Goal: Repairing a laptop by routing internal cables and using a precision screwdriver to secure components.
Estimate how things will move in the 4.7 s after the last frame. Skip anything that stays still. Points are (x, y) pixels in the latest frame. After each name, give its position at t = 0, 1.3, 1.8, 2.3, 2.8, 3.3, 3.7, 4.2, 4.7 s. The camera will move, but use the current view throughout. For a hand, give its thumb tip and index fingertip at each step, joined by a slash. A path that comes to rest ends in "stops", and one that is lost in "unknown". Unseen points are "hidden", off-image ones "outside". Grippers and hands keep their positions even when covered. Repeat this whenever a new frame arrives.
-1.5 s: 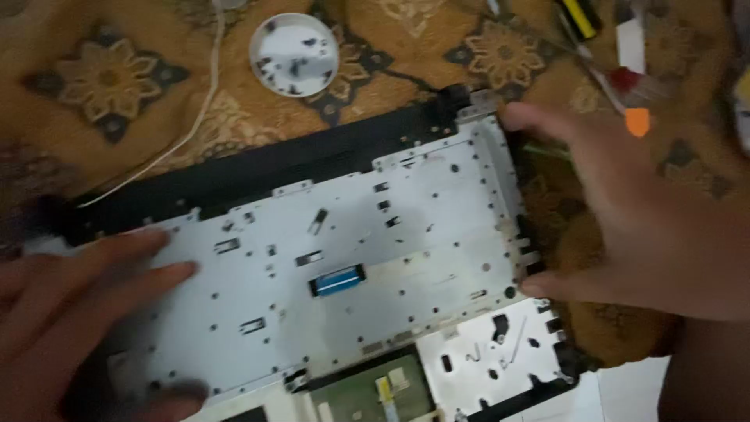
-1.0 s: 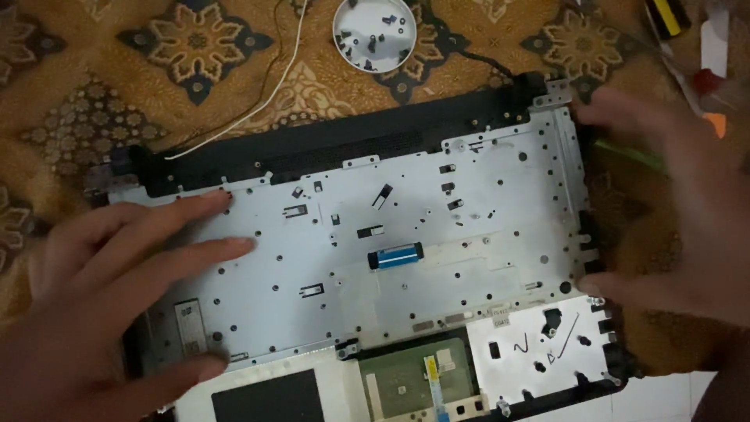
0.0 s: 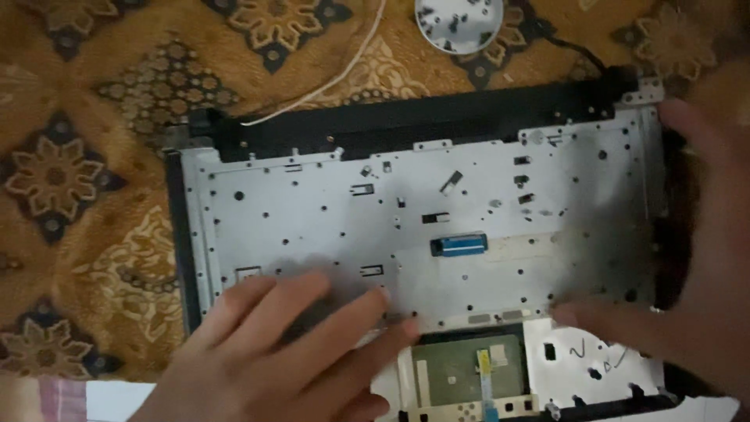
green precision screwdriver: (749, 150) (749, 150) (708, 316) (637, 311) (640, 328) (637, 324) (613, 408) (588, 399) (582, 396)
left hand: (385, 397)/(411, 319) (438, 373)/(470, 322) (436, 375)/(468, 322) (444, 388)/(476, 325) (448, 379)/(474, 326) (448, 375)/(473, 310) (485, 327)/(489, 290) (510, 334)/(478, 309) (491, 324)/(486, 298)
right hand: (559, 310)/(666, 104) (727, 187)/(721, 131) (653, 322)/(674, 295) (606, 325)/(641, 302) (594, 339)/(618, 315) (599, 336)/(620, 300) (630, 407)/(567, 354) outside/(555, 349) (607, 420)/(560, 355)

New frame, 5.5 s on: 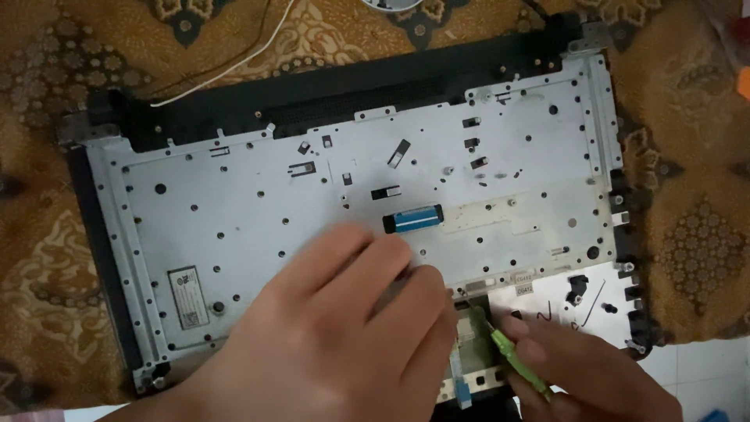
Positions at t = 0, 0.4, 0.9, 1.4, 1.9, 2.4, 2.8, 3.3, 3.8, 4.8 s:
green precision screwdriver: (527, 375) (519, 376) (515, 376) (512, 373) (513, 374) (513, 375) (513, 373) (508, 370) (509, 371) (613, 254)
left hand: (481, 307)/(423, 327) (466, 288)/(419, 330) (458, 282)/(414, 332) (456, 285)/(416, 334) (461, 293)/(411, 337) (453, 290)/(414, 337) (448, 284)/(418, 331) (454, 289)/(415, 335) (460, 284)/(420, 326) (445, 305)/(456, 285)
right hand: (518, 416)/(505, 341) (522, 403)/(502, 344) (520, 399)/(506, 339) (519, 403)/(506, 342) (521, 380)/(506, 330) (530, 388)/(518, 325) (528, 381)/(508, 331) (520, 405)/(511, 339) (516, 406)/(511, 339) (571, 281)/(590, 245)

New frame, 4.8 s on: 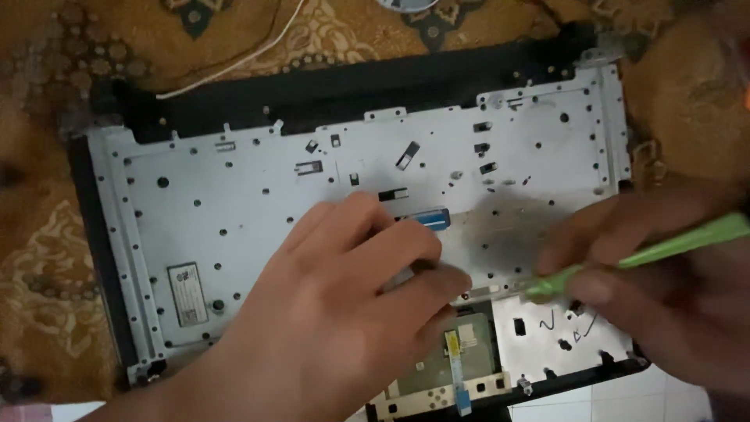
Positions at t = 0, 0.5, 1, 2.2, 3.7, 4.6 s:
green precision screwdriver: (627, 260) (605, 266) (598, 265) (597, 269) (525, 367) (544, 380)
left hand: (456, 306)/(469, 285) (460, 307)/(467, 290) (462, 311)/(470, 289) (445, 341)/(449, 304) (414, 343)/(464, 296) (428, 346)/(451, 300)
right hand: (583, 286)/(605, 250) (552, 285)/(569, 254) (551, 286)/(563, 253) (547, 289)/(565, 258) (578, 386)/(532, 344) (507, 378)/(517, 330)

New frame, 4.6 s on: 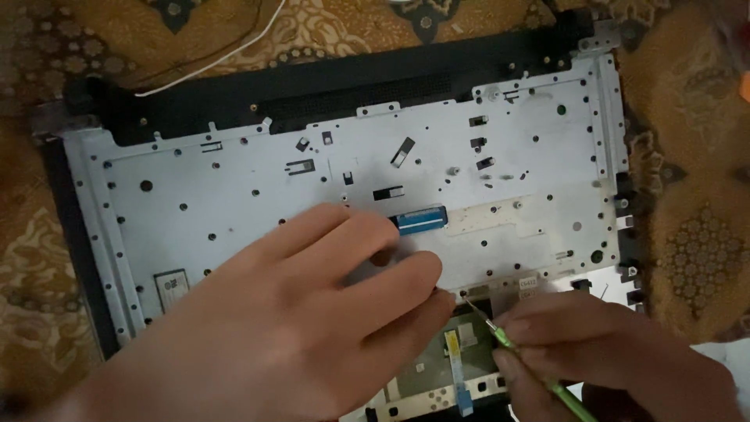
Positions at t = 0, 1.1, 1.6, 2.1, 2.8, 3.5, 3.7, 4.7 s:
green precision screwdriver: (545, 379) (577, 380) (566, 372) (560, 373) (551, 373) (555, 374) (555, 375) (562, 375)
left hand: (428, 349)/(450, 301) (447, 356)/(453, 297) (432, 345)/(457, 306) (409, 346)/(462, 297) (429, 359)/(464, 309) (384, 375)/(455, 307) (367, 378)/(458, 324) (420, 344)/(455, 300)
right hand: (507, 377)/(516, 329) (514, 347)/(542, 343) (510, 356)/(533, 335) (498, 347)/(517, 332) (509, 372)/(522, 332) (496, 347)/(515, 336) (498, 349)/(519, 332) (506, 352)/(530, 340)

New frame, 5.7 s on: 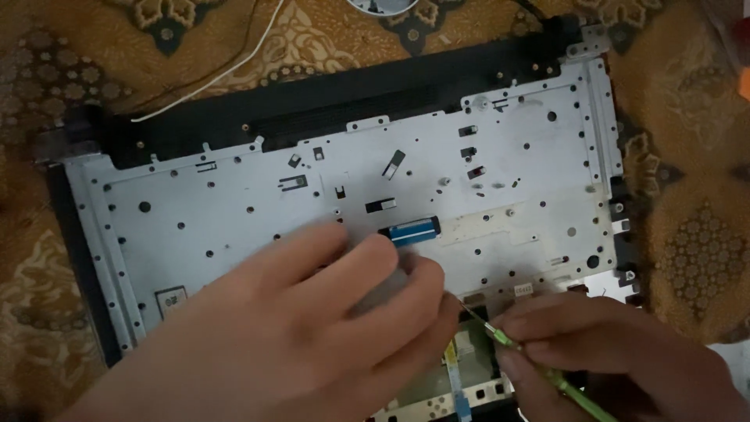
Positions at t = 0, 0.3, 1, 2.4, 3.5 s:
green precision screwdriver: (551, 376) (557, 376) (554, 378) (548, 387) (629, 381)
left hand: (405, 353)/(451, 307) (430, 333)/(439, 302) (408, 350)/(439, 301) (417, 344)/(437, 299) (341, 389)/(397, 308)
right hand: (499, 365)/(513, 333) (508, 367)/(517, 327) (545, 390)/(525, 336) (547, 399)/(524, 350) (574, 355)/(602, 333)

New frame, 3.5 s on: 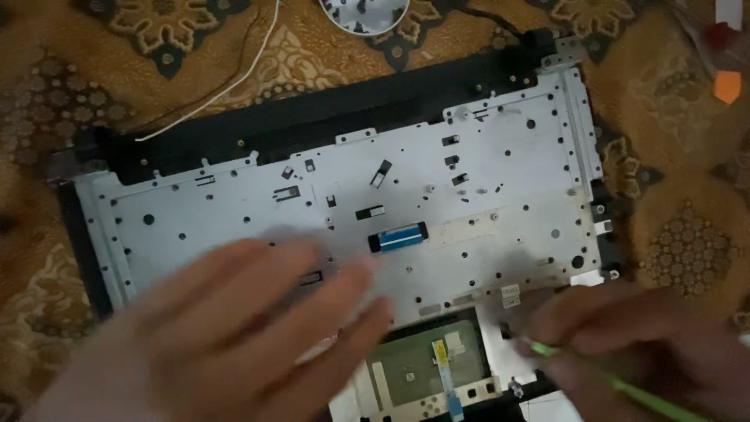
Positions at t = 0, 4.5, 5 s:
left hand: (335, 393)/(385, 313) (144, 300)/(185, 268) (123, 331)/(142, 334)
right hand: (559, 357)/(583, 334) (502, 340)/(521, 303) unknown

